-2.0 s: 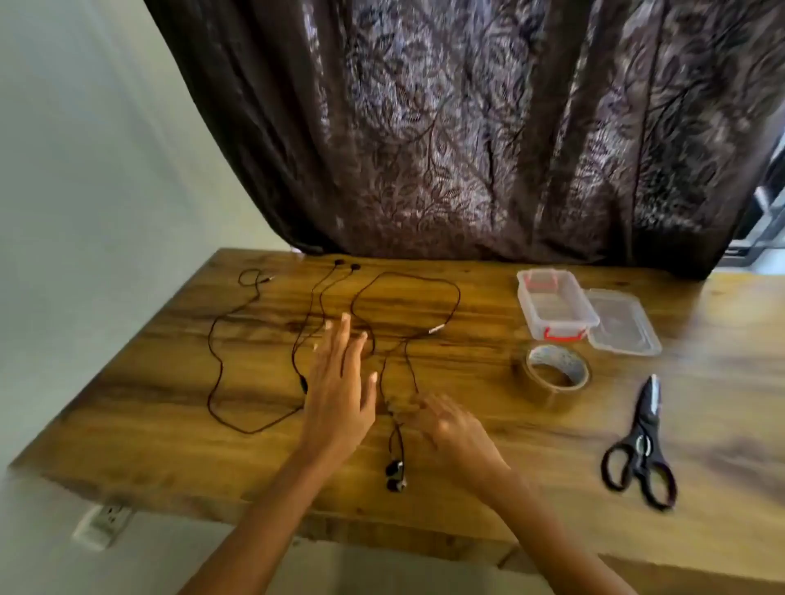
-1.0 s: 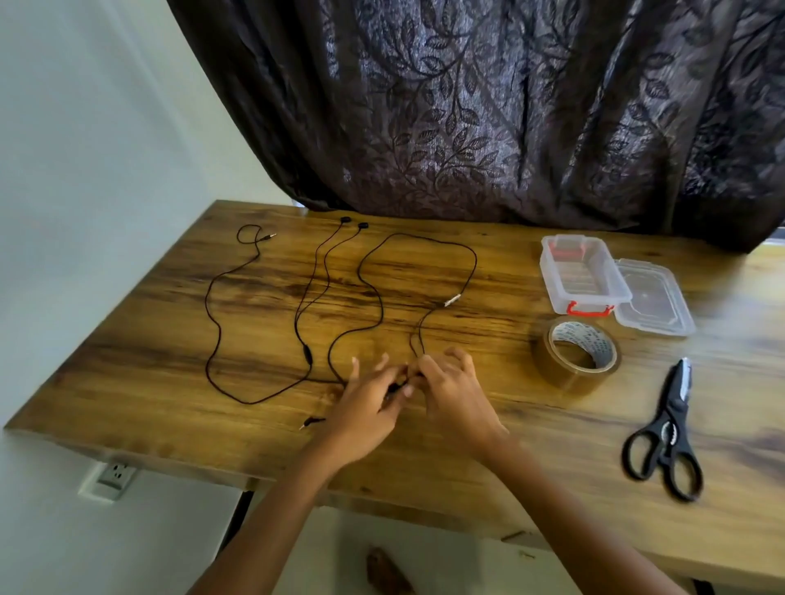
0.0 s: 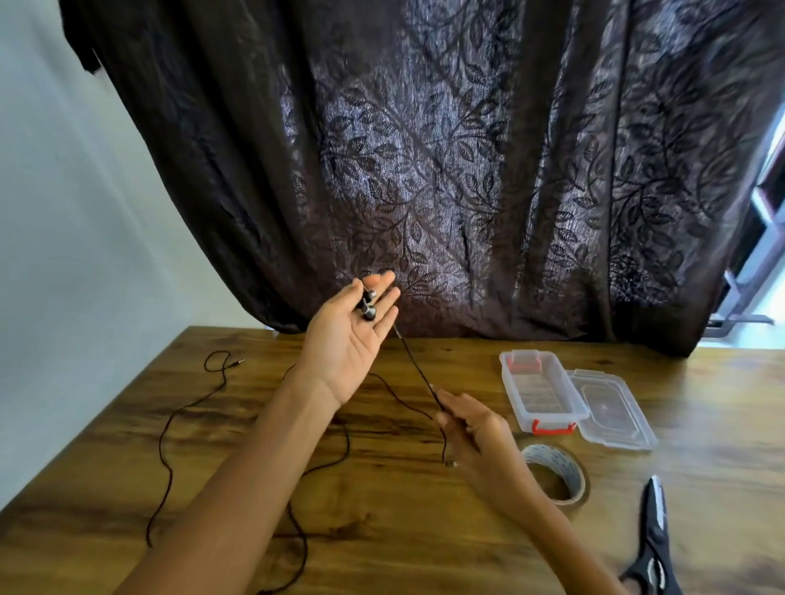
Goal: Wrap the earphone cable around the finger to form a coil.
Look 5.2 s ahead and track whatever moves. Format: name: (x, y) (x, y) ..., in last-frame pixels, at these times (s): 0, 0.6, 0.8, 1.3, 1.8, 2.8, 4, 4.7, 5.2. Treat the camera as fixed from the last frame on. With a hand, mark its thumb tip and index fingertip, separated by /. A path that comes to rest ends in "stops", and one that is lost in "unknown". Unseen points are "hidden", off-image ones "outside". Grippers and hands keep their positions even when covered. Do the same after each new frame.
black earphones with silver remote: (392, 329) (437, 272) (441, 253) (438, 157) (421, 122) (424, 166) (461, 193) (410, 121) (408, 160)
left hand: (364, 282)/(386, 282) (441, 237)/(469, 245) (442, 222)/(471, 244) (440, 88)/(489, 120) (406, 34)/(450, 51) (372, 30)/(480, 141) (471, 72)/(542, 188) (316, 4)/(463, 25) (358, 77)/(431, 94)
right hand: (437, 414)/(424, 395) (445, 234)/(424, 232) (446, 205)/(434, 191) (486, 178)/(468, 177) (475, 246)/(466, 254) (487, 134)/(476, 149) (474, 93)/(503, 81) (472, 231)/(456, 220) (446, 223)/(402, 181)

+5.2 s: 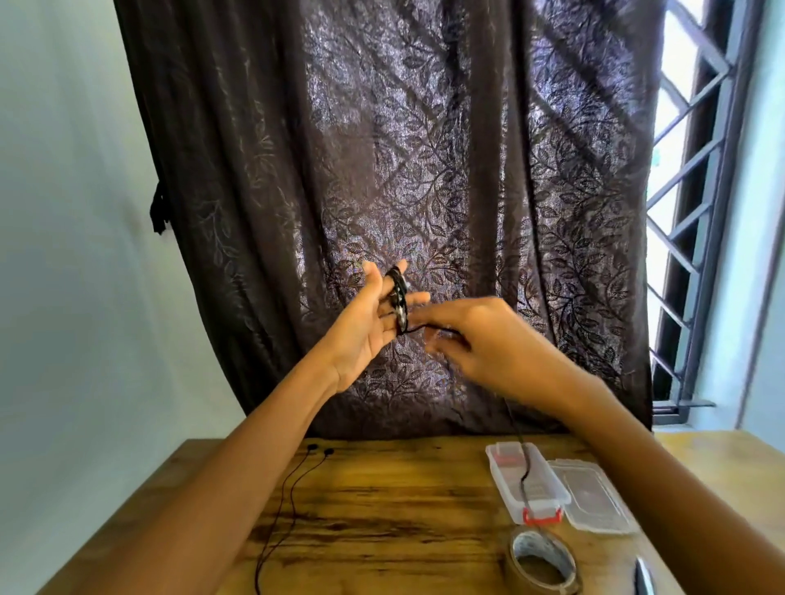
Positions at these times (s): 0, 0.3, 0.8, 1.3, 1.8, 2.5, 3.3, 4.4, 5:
black earphones with silver remote: (399, 298) (428, 325) (409, 299) (395, 297) (435, 354) (432, 308) (456, 354) (466, 376) (449, 487)
left hand: (372, 262)/(411, 263) (421, 275)/(479, 315) (371, 250)/(451, 264) (351, 261)/(399, 257) (408, 288)/(480, 338) (372, 255)/(464, 269) (452, 307)/(486, 361) (455, 364)/(463, 361) (439, 472)/(446, 478)
right hand: (426, 338)/(398, 315) (434, 295)/(436, 286) (449, 313)/(443, 312) (429, 380)/(414, 359) (442, 287)/(446, 274) (451, 356)/(441, 344) (457, 337)/(441, 333) (482, 363)/(472, 362) (450, 473)/(458, 474)

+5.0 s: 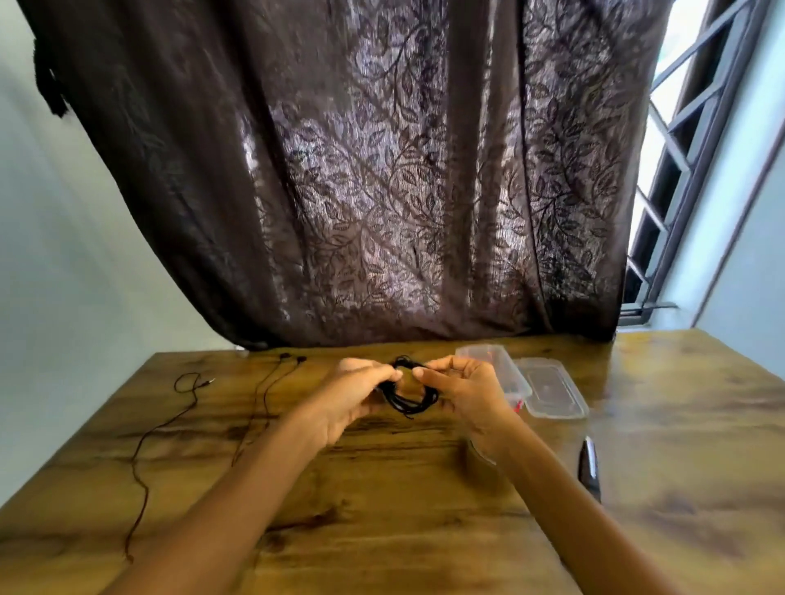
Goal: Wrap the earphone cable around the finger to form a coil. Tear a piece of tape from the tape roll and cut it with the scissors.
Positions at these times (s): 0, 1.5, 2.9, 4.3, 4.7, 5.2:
black earphones with silver remote: (407, 386) (406, 478) stops
brown tape roll: (483, 456) (483, 456) (475, 418) (439, 369) (453, 366) (455, 364)
left hand: (400, 374)/(407, 379) (401, 451)/(391, 457) (441, 416)/(445, 421) (435, 367)/(440, 356) (444, 350)/(445, 356) (445, 348)/(443, 348)
right hand: (412, 374)/(420, 374) (431, 460)/(431, 460) (485, 447)/(476, 420) (445, 384)/(452, 360) (456, 378)/(460, 355) (460, 375)/(462, 352)

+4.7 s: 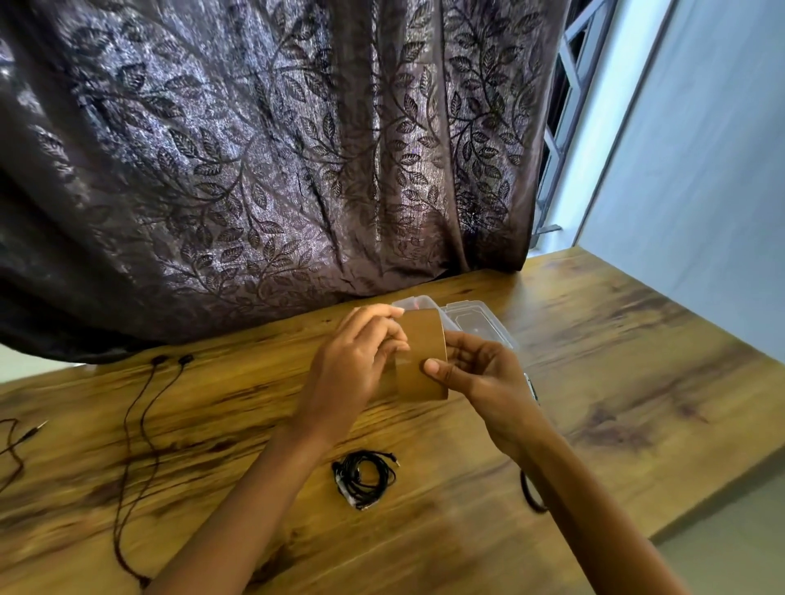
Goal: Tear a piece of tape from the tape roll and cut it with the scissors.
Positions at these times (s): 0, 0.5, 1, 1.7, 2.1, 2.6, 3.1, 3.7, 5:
brown tape roll: (420, 355) (423, 353) (413, 362) (425, 361) (420, 360) (418, 352) (431, 354) (438, 373) (420, 398)
black scissors: (534, 442) (534, 442) (534, 442) (534, 442) (534, 442) (534, 442) (534, 442) (534, 442) (533, 398)
left hand: (403, 335)/(401, 339) (405, 332)/(399, 330) (392, 322)/(397, 325) (421, 343)/(421, 327) (405, 319)/(404, 324) (393, 274)/(395, 287) (412, 282)/(406, 302) (421, 297)/(431, 293) (412, 319)/(424, 326)
right hand: (427, 369)/(421, 335) (435, 367)/(427, 334) (424, 370)/(418, 339) (439, 369)/(430, 338) (430, 371)/(425, 339) (432, 378)/(425, 336) (443, 380)/(437, 339) (464, 381)/(455, 355) (534, 431)/(522, 429)

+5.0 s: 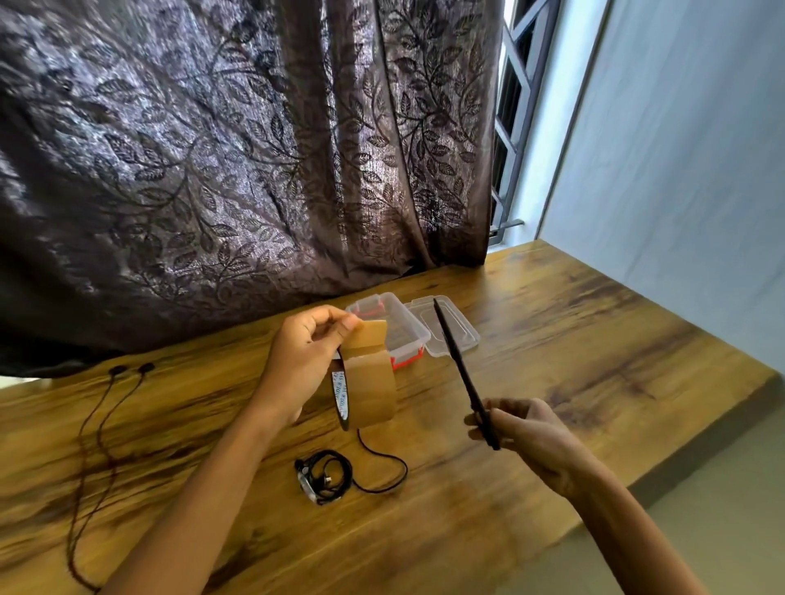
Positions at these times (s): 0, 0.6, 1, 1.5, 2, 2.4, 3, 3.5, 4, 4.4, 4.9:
brown tape roll: (365, 388) (310, 343) (300, 352) (291, 359) (290, 372) (290, 377) (307, 364) (342, 377) (365, 389) (375, 393) (393, 390)
black scissors: (469, 380) (440, 329) (406, 325) (389, 319) (390, 322) (393, 329) (441, 338) (485, 398) (489, 405) (496, 412) (496, 412)
small piece of brown tape: hidden hidden hidden hidden hidden (303, 290) (299, 284) (326, 302) (348, 311) (355, 313) (353, 325)
left hand: (354, 312)/(366, 318) (303, 270)/(317, 263) (300, 275)/(314, 286) (302, 280)/(314, 291) (302, 286)/(313, 297) (284, 276)/(295, 288) (275, 272)/(287, 283) (305, 289)/(318, 301) (329, 298)/(341, 312) (337, 303)/(348, 315) (338, 318)/(355, 316)
right hand: (481, 415)/(470, 413) (455, 378)/(478, 347) (432, 375)/(450, 329) (417, 363)/(434, 317) (429, 343)/(442, 323) (427, 359)/(443, 334) (451, 365)/(468, 365) (496, 416)/(513, 424) (501, 424)/(512, 424) (451, 397)/(454, 401) (399, 414)/(394, 386)

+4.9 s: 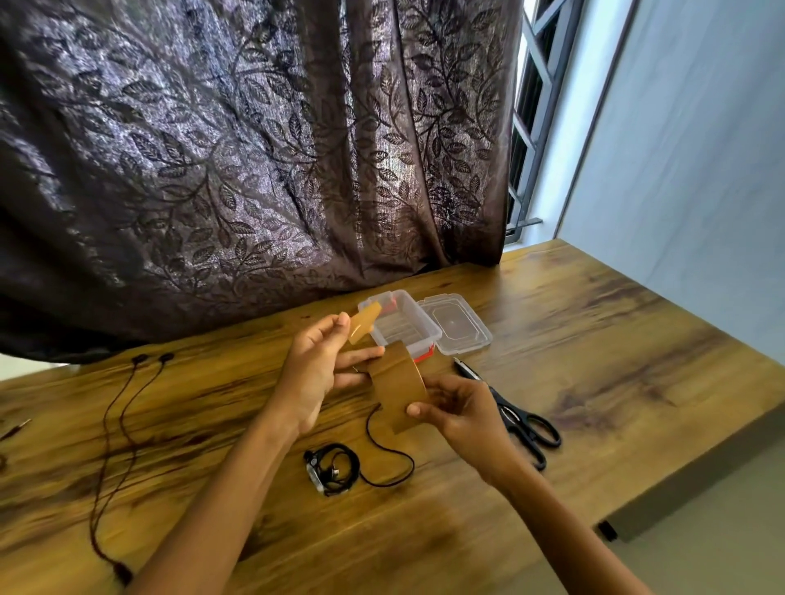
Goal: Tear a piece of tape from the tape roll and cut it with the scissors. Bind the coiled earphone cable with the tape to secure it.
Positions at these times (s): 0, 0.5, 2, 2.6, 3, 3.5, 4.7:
brown tape roll: (399, 386) (448, 395) (426, 400) stops
small piece of brown tape: (363, 321) (354, 336) (369, 359) (387, 370) (362, 411) (363, 419) (352, 392)
left hand: (348, 314)/(365, 312) (339, 330)/(359, 330) (353, 346)/(377, 356) (328, 380)/(334, 390) (339, 446)/(321, 430) (334, 449)/(327, 451) (325, 430)/(326, 408)
right hand: (407, 411)/(402, 383) (453, 418)/(433, 402) (387, 356)/(379, 361) (400, 365)/(393, 383) (375, 402)/(356, 446) (380, 411)/(359, 452) (361, 393)/(332, 456)

